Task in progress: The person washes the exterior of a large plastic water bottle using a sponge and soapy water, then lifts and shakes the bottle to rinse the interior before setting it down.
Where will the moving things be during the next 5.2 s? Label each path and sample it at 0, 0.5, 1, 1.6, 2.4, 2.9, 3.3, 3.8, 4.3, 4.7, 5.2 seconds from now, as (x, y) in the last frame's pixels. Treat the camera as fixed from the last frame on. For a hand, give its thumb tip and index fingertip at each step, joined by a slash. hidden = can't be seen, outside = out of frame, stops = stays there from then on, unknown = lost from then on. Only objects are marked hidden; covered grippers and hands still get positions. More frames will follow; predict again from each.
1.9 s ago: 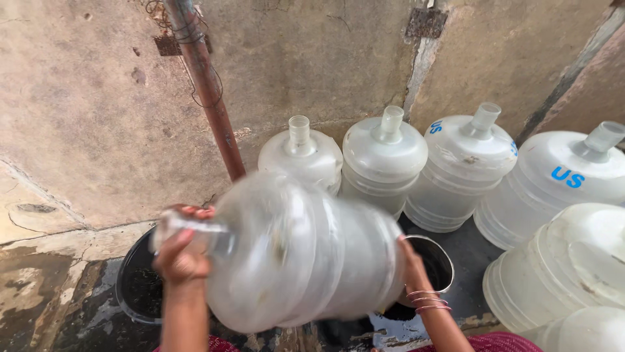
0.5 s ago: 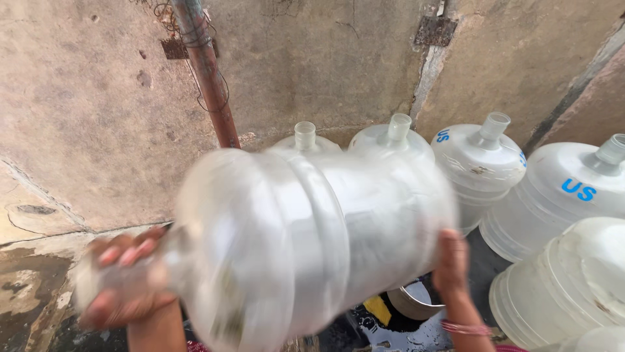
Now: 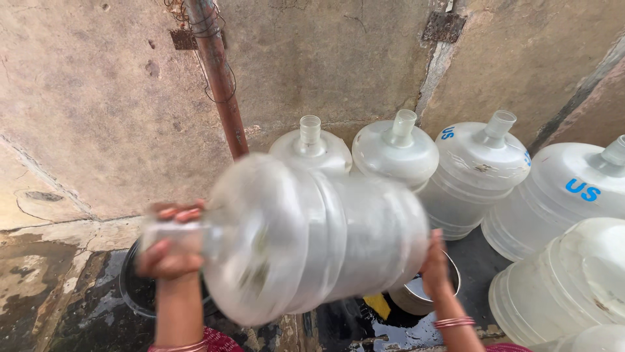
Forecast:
large translucent plastic water bottle: (311, 238) (304, 253) (303, 242) (303, 263) (313, 262) (296, 260) (310, 247) (304, 221) (308, 251) (308, 264) (308, 272)
left hand: (168, 232)/(168, 202) (189, 208)/(186, 202) (168, 234)/(166, 215) (189, 213)/(184, 206) (199, 211)/(194, 204) (177, 225)/(172, 214) (146, 256)/(145, 235) (74, 270)/(106, 213) (123, 304)/(121, 275) (196, 221)/(195, 206) (196, 223)/(195, 212)
right hand: (434, 236)/(413, 234) (415, 241)/(404, 243) (415, 246)/(411, 242) (400, 244)/(400, 258) (410, 243)/(407, 253) (397, 252)/(392, 257) (432, 252)/(420, 244) (475, 239)/(436, 225) (441, 247)/(430, 240) (404, 247)/(400, 253) (405, 247)/(400, 258)

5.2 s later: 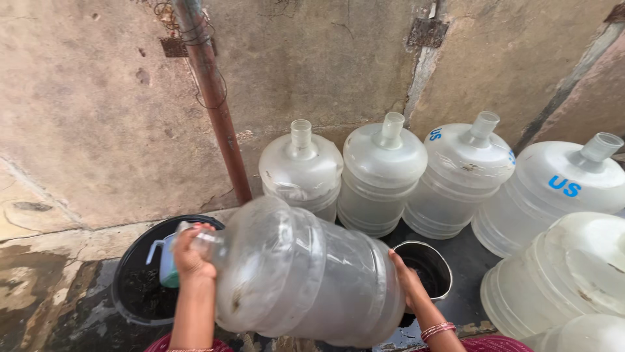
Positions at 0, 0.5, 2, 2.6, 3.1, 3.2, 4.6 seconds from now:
large translucent plastic water bottle: (304, 274) (302, 238) (305, 238) (289, 263) (291, 261) (293, 242) (327, 227)
left hand: (191, 229)/(190, 218) (131, 236)/(138, 215) (132, 270)/(138, 228) (161, 234)/(158, 223) (171, 227)/(169, 216) (139, 246)/(144, 225) (192, 241)/(204, 252)
right hand: (398, 246)/(393, 258) (453, 232)/(416, 217) (439, 234)/(426, 227) (392, 238)/(383, 241) (388, 240)/(389, 247) (406, 235)/(402, 234) (426, 212)/(435, 195)

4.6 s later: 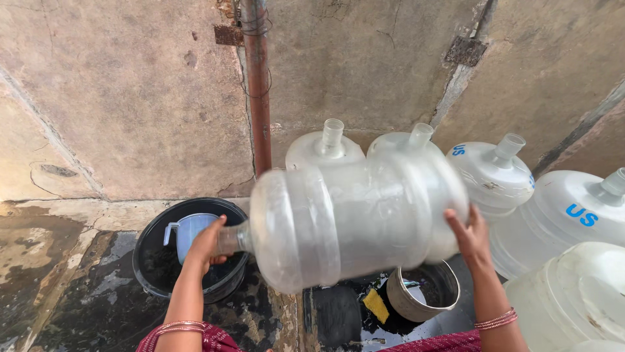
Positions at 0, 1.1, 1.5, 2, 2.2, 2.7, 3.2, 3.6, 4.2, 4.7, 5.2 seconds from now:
large translucent plastic water bottle: (352, 219) (335, 250) (347, 186) (343, 232) (336, 274) (362, 204) (331, 271) (359, 196) (335, 273) (363, 211) (334, 271)
left hand: (220, 217)/(228, 229) (212, 218)/(214, 240) (184, 204)/(184, 193) (214, 207)/(218, 218) (227, 226)/(225, 251) (174, 208)/(178, 209) (222, 231)/(217, 250) (173, 213)/(173, 209) (221, 228)/(216, 253) (176, 207)/(171, 203) (223, 225)/(213, 250)
right hand: (450, 214)/(457, 201) (430, 227)/(420, 229) (474, 216)/(465, 198) (461, 217)/(441, 210) (415, 235)/(415, 248) (485, 210)/(454, 191) (411, 228)/(420, 244) (492, 222)/(473, 195) (416, 234)/(421, 250) (494, 211)/(459, 193) (414, 234)/(416, 244)

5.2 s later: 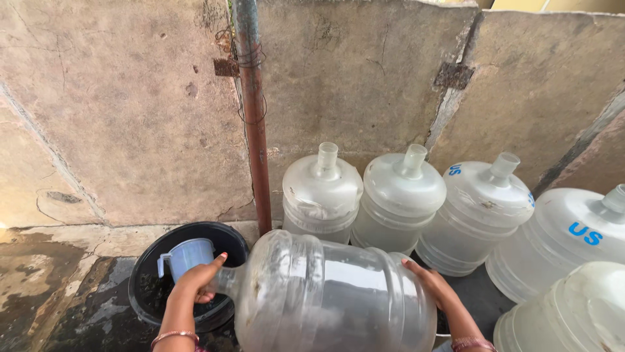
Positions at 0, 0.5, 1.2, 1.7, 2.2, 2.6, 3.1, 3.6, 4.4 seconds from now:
large translucent plastic water bottle: (330, 296) (348, 235) (332, 244) (340, 233) (339, 247) (353, 233) (332, 300) (354, 235) (352, 212)
left hand: (221, 250)/(211, 276) (174, 234)/(173, 232) (196, 243)/(190, 240) (190, 234)/(184, 238) (208, 247)/(202, 243) (185, 235)/(182, 232) (219, 260)/(208, 278) (175, 237)/(186, 236) (196, 242)/(197, 235)
right hand: (409, 258)/(414, 268) (477, 241)/(447, 232) (456, 253)/(442, 236) (476, 243)/(445, 228) (449, 248)/(445, 237) (478, 239)/(450, 222) (414, 262)/(421, 278) (482, 241)/(453, 224) (498, 249)/(472, 223)

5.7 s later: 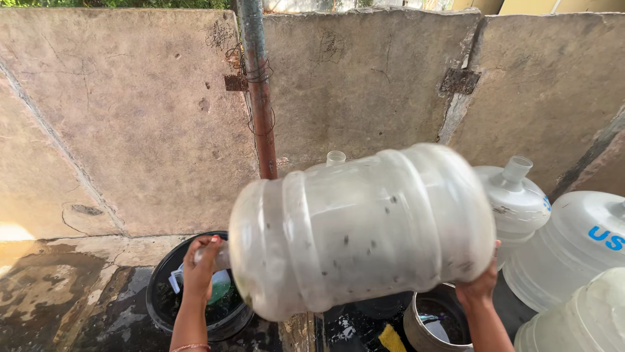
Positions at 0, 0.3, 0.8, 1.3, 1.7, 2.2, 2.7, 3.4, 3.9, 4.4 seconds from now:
large translucent plastic water bottle: (356, 232) (344, 300) (359, 232) (350, 308) (355, 220) (348, 291) (340, 210) (347, 308) (361, 237) (344, 297)
left hand: (215, 241)/(215, 246) (234, 261)/(223, 284) (199, 245)/(199, 243) (239, 270)/(230, 294) (208, 253)/(206, 241) (228, 260)/(228, 287) (205, 236)/(214, 229) (234, 253)/(232, 291) (203, 232)/(203, 237) (239, 257)/(231, 278)
right hand: (491, 244)/(465, 227) (424, 262)/(439, 273) (497, 247)/(473, 225) (430, 266)/(444, 280) (504, 255)/(472, 230) (445, 257)/(451, 262) (490, 261)/(480, 225) (434, 267)/(449, 285) (489, 247)/(466, 226) (427, 258)/(439, 275)

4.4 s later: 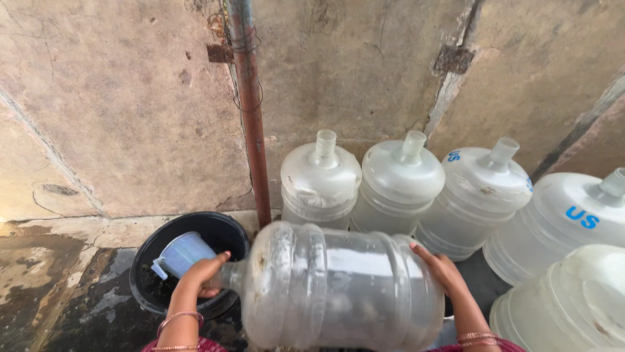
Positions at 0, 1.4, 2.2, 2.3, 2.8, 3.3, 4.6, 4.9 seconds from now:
large translucent plastic water bottle: (336, 287) (352, 222) (343, 247) (345, 215) (338, 256) (350, 230) (356, 235) (340, 286)
left hand: (227, 248)/(218, 271) (207, 236)/(204, 232) (207, 249)/(204, 246) (192, 241)/(187, 227) (201, 246)/(204, 253) (196, 249)/(195, 239) (193, 238)/(209, 240) (213, 256)/(219, 281)
right hand: (418, 247)/(428, 264) (505, 251)/(477, 225) (469, 255)/(455, 238) (495, 253)/(467, 227) (463, 252)/(441, 243) (495, 262)/(471, 238) (510, 255)/(475, 232) (434, 257)/(436, 266)

